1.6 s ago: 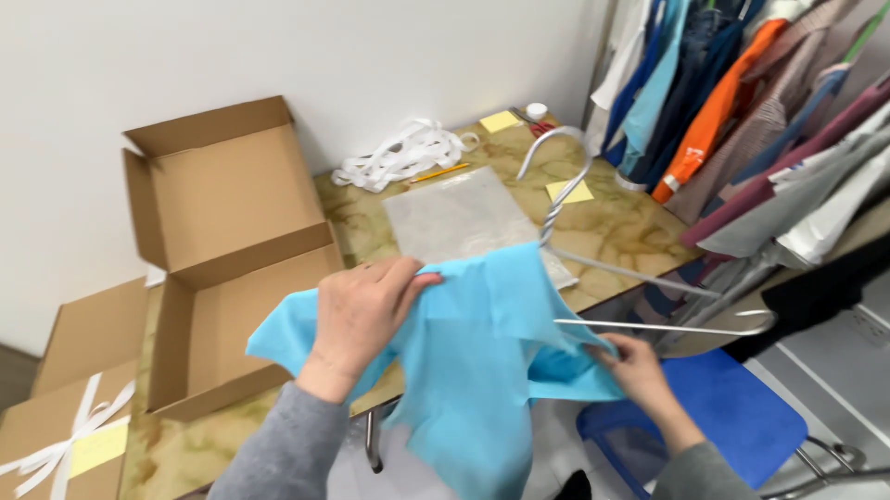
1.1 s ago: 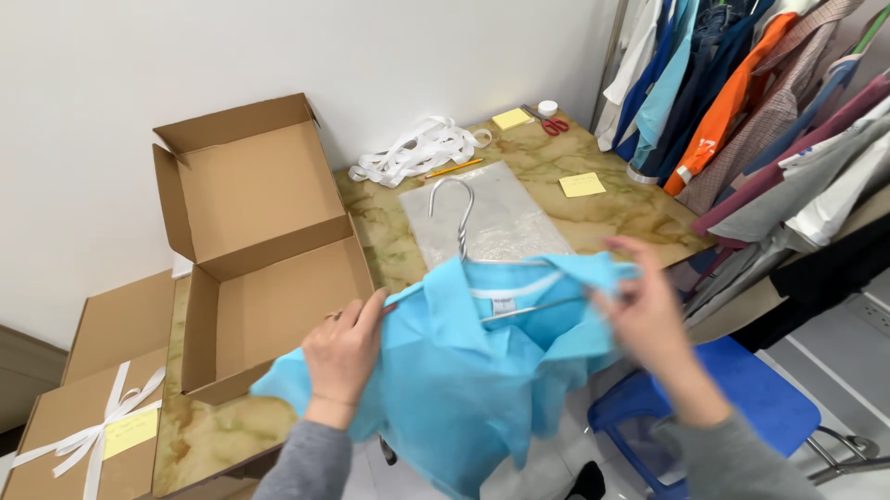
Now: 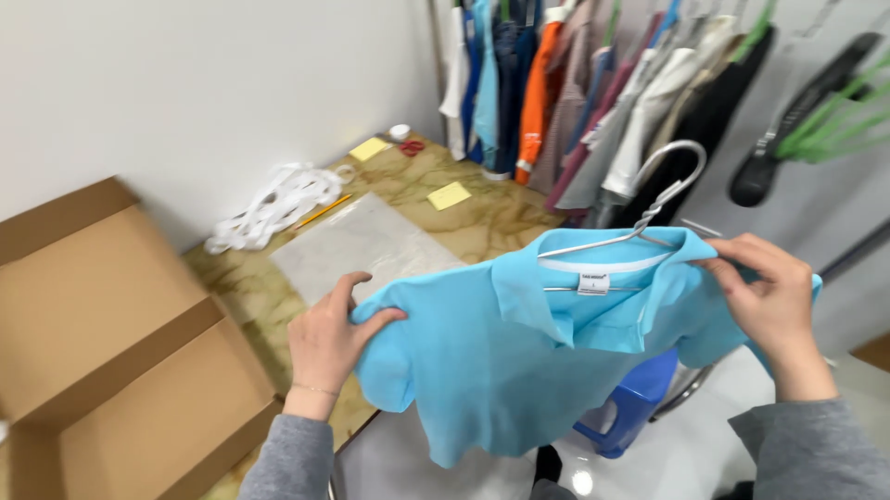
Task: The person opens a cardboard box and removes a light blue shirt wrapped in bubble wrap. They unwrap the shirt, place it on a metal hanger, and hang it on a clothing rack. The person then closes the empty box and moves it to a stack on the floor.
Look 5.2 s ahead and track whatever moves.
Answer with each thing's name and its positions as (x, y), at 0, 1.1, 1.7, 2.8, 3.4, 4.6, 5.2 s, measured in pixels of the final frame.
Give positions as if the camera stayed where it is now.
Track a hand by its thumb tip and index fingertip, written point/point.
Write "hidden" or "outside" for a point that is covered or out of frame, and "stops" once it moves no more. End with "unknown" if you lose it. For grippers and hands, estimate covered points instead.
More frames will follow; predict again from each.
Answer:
light blue polo shirt: (535, 347) (720, 309) (675, 252) (726, 96) (736, 101) (648, 219) hidden
metal wire hanger: (640, 231) (848, 278) (729, 200) (777, 8) (787, 9) hidden hidden
left hand: (405, 315)/(364, 284) (725, 164)/(685, 145) (758, 156)/(756, 129) (734, 82)/(741, 92) (709, 139)/(744, 158) (323, 311)/(324, 300) outside
right hand: (702, 252)/(699, 249) (826, 326)/(817, 330) (705, 248)/(706, 250) (751, 60)/(774, 57) (716, 155)/(724, 137) (511, 267)/(504, 253) (354, 363)/(347, 359)

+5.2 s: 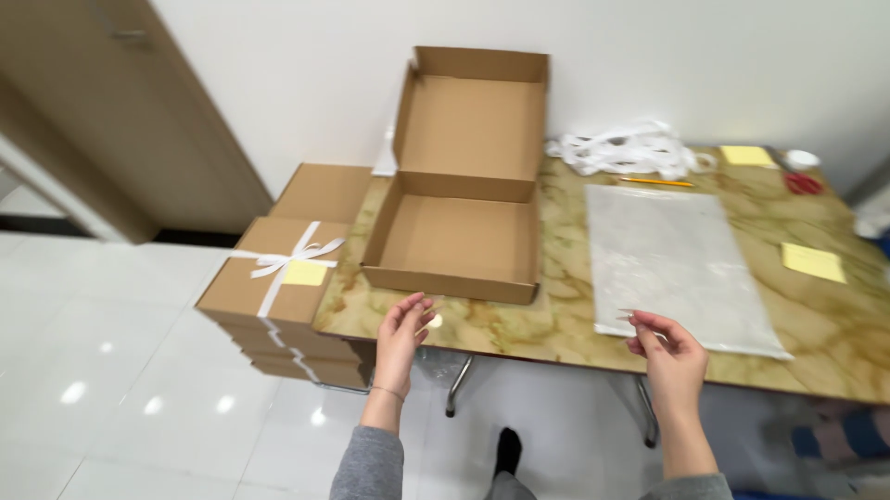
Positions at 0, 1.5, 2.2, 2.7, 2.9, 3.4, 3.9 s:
plain cardboard box: (463, 187) (466, 178) (462, 169) (453, 223) (453, 229) (462, 253) (468, 170)
left hand: (419, 306)/(421, 296) (413, 106)/(418, 111) (380, 106)/(383, 112) (353, 246)/(362, 243) (345, 236)/(361, 241) (365, 275)/(364, 279) (343, 166)/(352, 162)
right hand: (640, 325)/(638, 317) (543, 241)/(552, 225) (539, 233)/(544, 231) (565, 190)/(552, 208) (541, 232)/(543, 243) (553, 275)/(538, 297) (606, 173)/(585, 160)

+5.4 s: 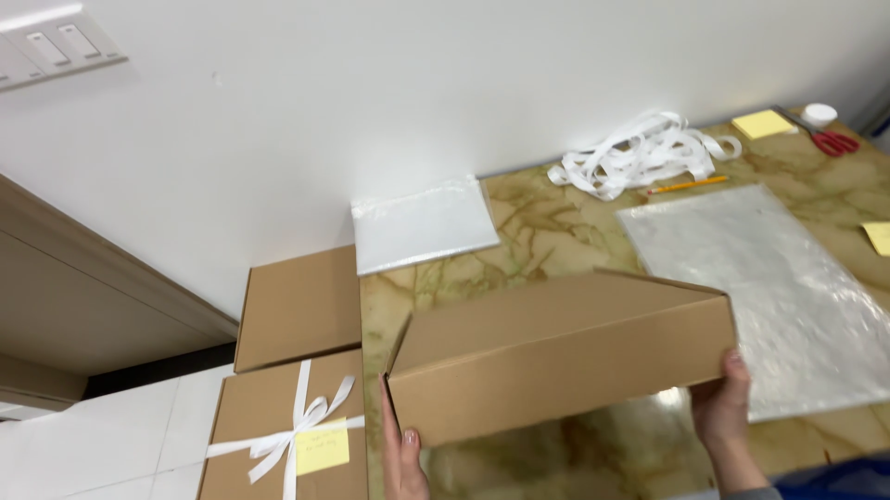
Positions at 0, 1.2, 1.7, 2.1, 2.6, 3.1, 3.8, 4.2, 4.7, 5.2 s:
plain cardboard box: (556, 354) (366, 262) (312, 306) (208, 364) (237, 317) (276, 276) (325, 278) (344, 285) (354, 290) (378, 289)
left hand: (408, 429)/(381, 376) (249, 441)/(258, 426) outside/(199, 486) outside (36, 434)/(57, 426) (92, 283)/(120, 288) (215, 271)/(218, 270) (259, 277)/(262, 275) (276, 273)/(276, 276) (274, 222)/(294, 210)
right hand: (731, 351)/(707, 328) (512, 302)/(505, 304) (459, 335)/(458, 338) (311, 380)/(314, 371) (275, 360)/(286, 353) (275, 329)/(299, 321) (337, 308)/(358, 318) (345, 317)/(358, 322) (325, 298)/(340, 313) (263, 300)/(297, 304)

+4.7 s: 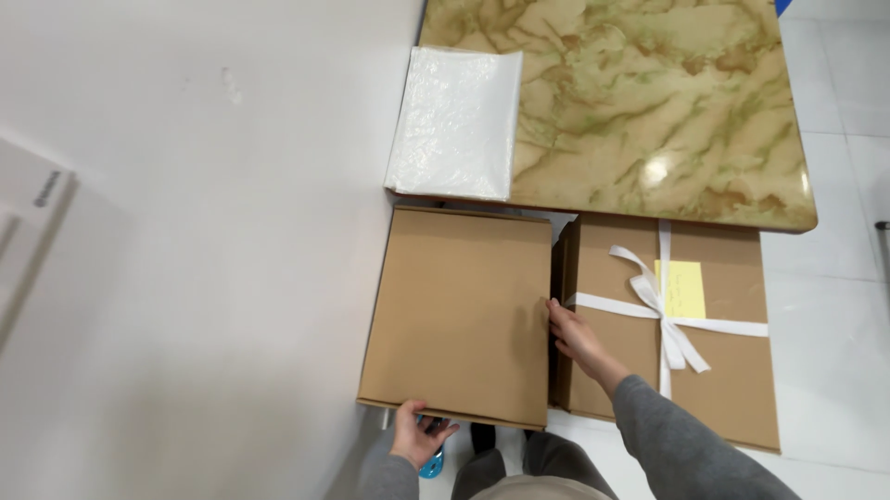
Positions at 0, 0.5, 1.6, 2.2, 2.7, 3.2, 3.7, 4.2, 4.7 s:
plain cardboard box: (462, 314) (550, 239) stops
left hand: (423, 404)/(424, 406) (428, 337)/(389, 316) outside outside outside outside outside outside outside
right hand: (554, 300)/(549, 302) (662, 315)/(630, 295) outside outside outside outside outside outside outside

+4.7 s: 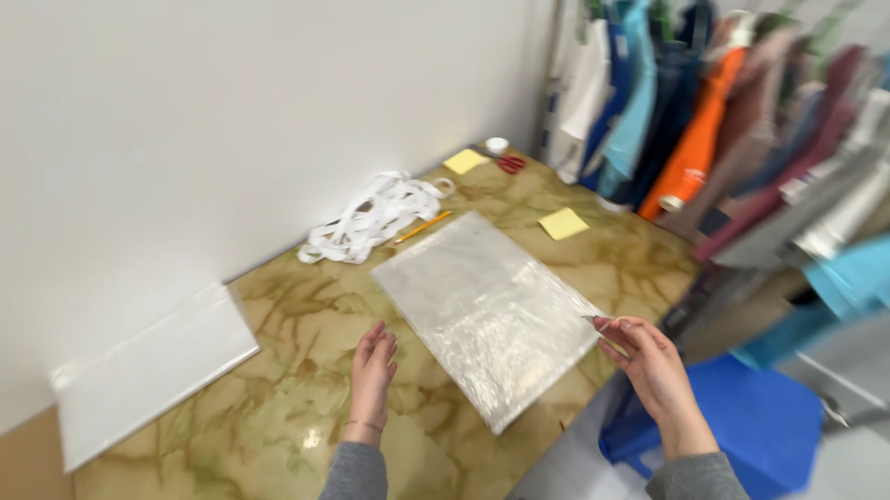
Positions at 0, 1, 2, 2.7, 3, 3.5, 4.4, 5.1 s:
left hand: (389, 338)/(382, 323) (327, 313)/(319, 310) (318, 425)/(299, 420) outside outside unknown
right hand: (626, 323)/(616, 330) (496, 222)/(486, 222) (436, 237)/(424, 241) outside outside outside outside outside

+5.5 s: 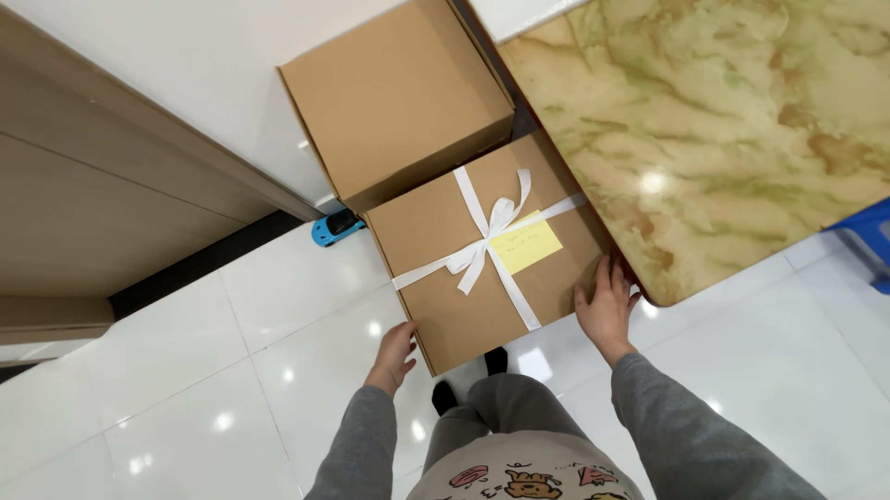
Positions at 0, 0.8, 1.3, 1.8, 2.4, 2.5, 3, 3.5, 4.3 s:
cardboard box with white ribbon and yellow note: (487, 250) (484, 260) (479, 291) (451, 325) (540, 267) (605, 258) (838, 203) (823, 83) (778, 11)
left hand: (421, 316)/(408, 322) (416, 313)/(401, 334) (388, 357)/(388, 356) (344, 399)/(357, 386) (393, 370)/(403, 356) (452, 349)/(460, 335) (698, 282)/(688, 284) (736, 176)/(715, 180) (713, 107)/(653, 149)
right hand: (578, 287)/(606, 255) (599, 305)/(622, 306) (604, 350)/(623, 352) (578, 395)/(598, 404) (723, 366)/(728, 367) (783, 354)/(783, 359) outside outside outside

